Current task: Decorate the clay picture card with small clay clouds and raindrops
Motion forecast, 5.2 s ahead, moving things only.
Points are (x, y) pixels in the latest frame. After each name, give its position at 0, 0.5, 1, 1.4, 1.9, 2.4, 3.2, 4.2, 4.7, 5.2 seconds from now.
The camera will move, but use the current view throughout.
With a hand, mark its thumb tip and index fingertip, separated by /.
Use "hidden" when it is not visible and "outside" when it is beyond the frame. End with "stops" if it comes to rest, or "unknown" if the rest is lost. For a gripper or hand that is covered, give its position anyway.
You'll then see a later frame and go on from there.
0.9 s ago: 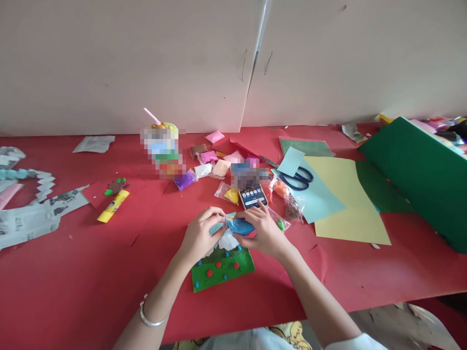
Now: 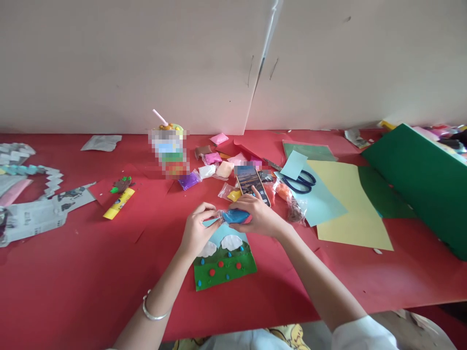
plastic bag of blue clay: (233, 216) (230, 210) (234, 212) (237, 210) (248, 204) (249, 200) (249, 198) (277, 236) stops
small blue clay piece: hidden hidden (200, 199) (200, 200) (196, 199) (195, 199) (196, 202) (211, 206) (209, 201) (206, 199)
left hand: (223, 216)/(222, 218) (212, 211)/(214, 210) (200, 203)/(199, 196) (200, 203)/(199, 198) (195, 200)/(197, 196) (194, 200)/(195, 195) (197, 203)/(195, 198) (211, 206)/(210, 200) (210, 201)/(209, 199) (209, 198)/(206, 194)
right hand: (230, 225)/(228, 214) (226, 220)/(224, 206) (229, 222)/(228, 208) (231, 219)/(230, 206) (246, 210)/(244, 200) (246, 201)/(244, 196) (245, 200)/(242, 196) (272, 201)/(263, 191) (271, 203)/(260, 193) (270, 181)/(261, 172)

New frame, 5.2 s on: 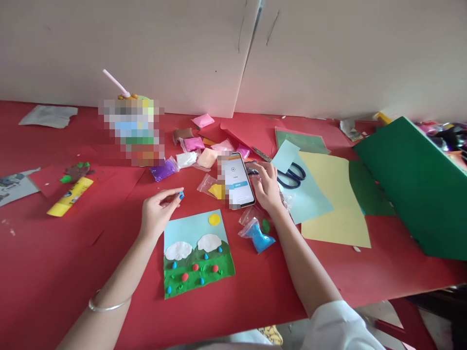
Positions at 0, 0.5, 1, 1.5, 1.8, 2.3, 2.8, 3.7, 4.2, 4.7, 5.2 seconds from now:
small blue clay piece: (181, 195) (181, 196) (182, 197) (182, 196) (178, 194) (155, 185) (172, 198) (224, 240) (226, 234) (226, 235) (195, 221)
left hand: (183, 195)/(182, 188) (179, 196)/(178, 194) (181, 197)/(180, 194) (181, 195)/(180, 193) (180, 194)/(180, 189) (158, 186)/(156, 170) (138, 171)/(134, 148) (221, 234)/(232, 229) (223, 232)/(229, 231) (222, 234)/(226, 236) (192, 220)/(195, 217)
right hand: (256, 177)/(247, 166) (253, 177)/(243, 169) (248, 176)/(240, 165) (255, 175)/(243, 175) (258, 175)/(246, 178) (258, 176)/(245, 179) (260, 176)/(246, 177) (228, 240)/(218, 235) (226, 241)/(223, 233) (227, 242)/(223, 235) (235, 224)/(232, 222)

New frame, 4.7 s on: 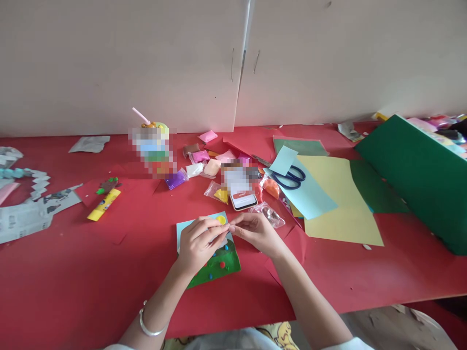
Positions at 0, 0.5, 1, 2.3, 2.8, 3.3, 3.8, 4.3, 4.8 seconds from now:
small blue clay piece: (228, 227) (202, 216) (196, 231) hidden (238, 264) (214, 239) hidden hidden hidden
small blue clay piece: hidden (237, 216) hidden (235, 241) stops
left hand: (225, 227)/(228, 228) (199, 216)/(201, 213) (194, 230)/(193, 230) (241, 289)/(264, 265) (233, 261)/(240, 257) (210, 241)/(216, 234) (231, 259)/(242, 247) (240, 273)/(245, 242) (238, 266)/(247, 248)
right hand: (228, 232)/(226, 229) (235, 218)/(234, 218) (242, 229)/(238, 230) (283, 216)/(267, 187) (263, 214)/(248, 204) (216, 237)/(214, 236) (262, 201)/(243, 191) (276, 206)/(259, 191) (283, 209)/(264, 193)

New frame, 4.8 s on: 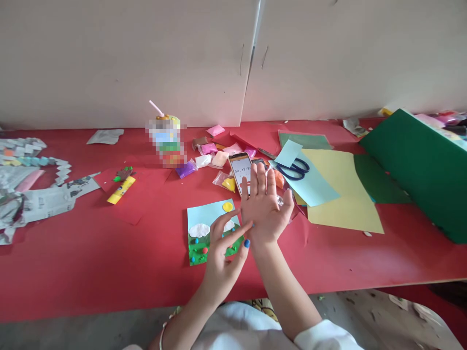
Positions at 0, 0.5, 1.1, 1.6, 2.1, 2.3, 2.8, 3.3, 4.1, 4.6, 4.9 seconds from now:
small blue clay piece: hidden (243, 236) (221, 225) (220, 227) (218, 228) (217, 229) (218, 231) (211, 239) (199, 241) (195, 234) (198, 233)
left hand: (245, 237)/(254, 222) (241, 231)/(246, 233) (216, 222)/(219, 222) (216, 227)/(220, 229) (213, 227)/(220, 227) (213, 228)/(217, 226) (212, 230)/(219, 229) (206, 236)/(212, 236) (194, 240)/(198, 238) (191, 234)/(196, 232) (193, 231)/(200, 229)
right hand: (287, 188)/(270, 172) (268, 188)/(250, 177) (223, 222)/(219, 228) (221, 228)/(221, 230) (220, 229)/(220, 230) (218, 229)/(219, 231) (218, 231)/(218, 232) (210, 241)/(210, 239) (197, 246)/(201, 243) (197, 237)/(196, 238) (203, 234)/(196, 234)

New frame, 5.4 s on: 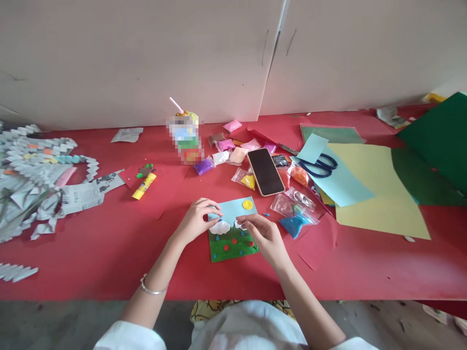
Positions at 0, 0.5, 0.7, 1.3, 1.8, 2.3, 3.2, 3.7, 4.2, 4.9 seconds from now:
right hand: (245, 220)/(236, 222) (241, 229)/(232, 218) (237, 230)/(229, 218) (235, 229)/(229, 215) (229, 232)/(225, 217) (235, 225)/(228, 217) (234, 223)/(227, 217) (237, 223)/(229, 217) (238, 226)/(228, 219) (238, 228)/(229, 220)

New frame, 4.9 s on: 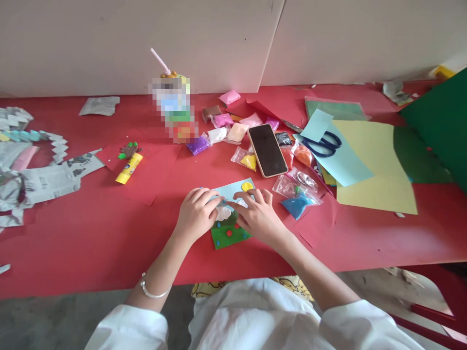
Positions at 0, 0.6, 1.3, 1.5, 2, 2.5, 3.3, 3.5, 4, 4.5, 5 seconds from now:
small blue clay piece: (268, 196) (268, 196) (268, 196) (268, 195) (258, 200) (249, 201) (260, 193) (260, 192) (260, 190) hidden hidden
left hand: (211, 204)/(223, 199) (212, 204)/(224, 199) (214, 208)/(227, 201) (215, 206)/(227, 198) (255, 203)/(261, 199) (242, 199)/(247, 201) (189, 218)/(200, 200) (194, 220)/(195, 199) (191, 228)/(194, 208) (187, 228)/(190, 210) (186, 228)/(190, 209)
right hand: (237, 212)/(227, 203) (234, 209)/(225, 199) (276, 196)/(272, 193) (274, 195)/(270, 195) (256, 199)/(254, 201) (251, 202)/(248, 204) (261, 194)/(257, 196) (261, 194)/(257, 196) (262, 191)/(258, 195) (179, 124)/(179, 129) (178, 120)/(174, 123)

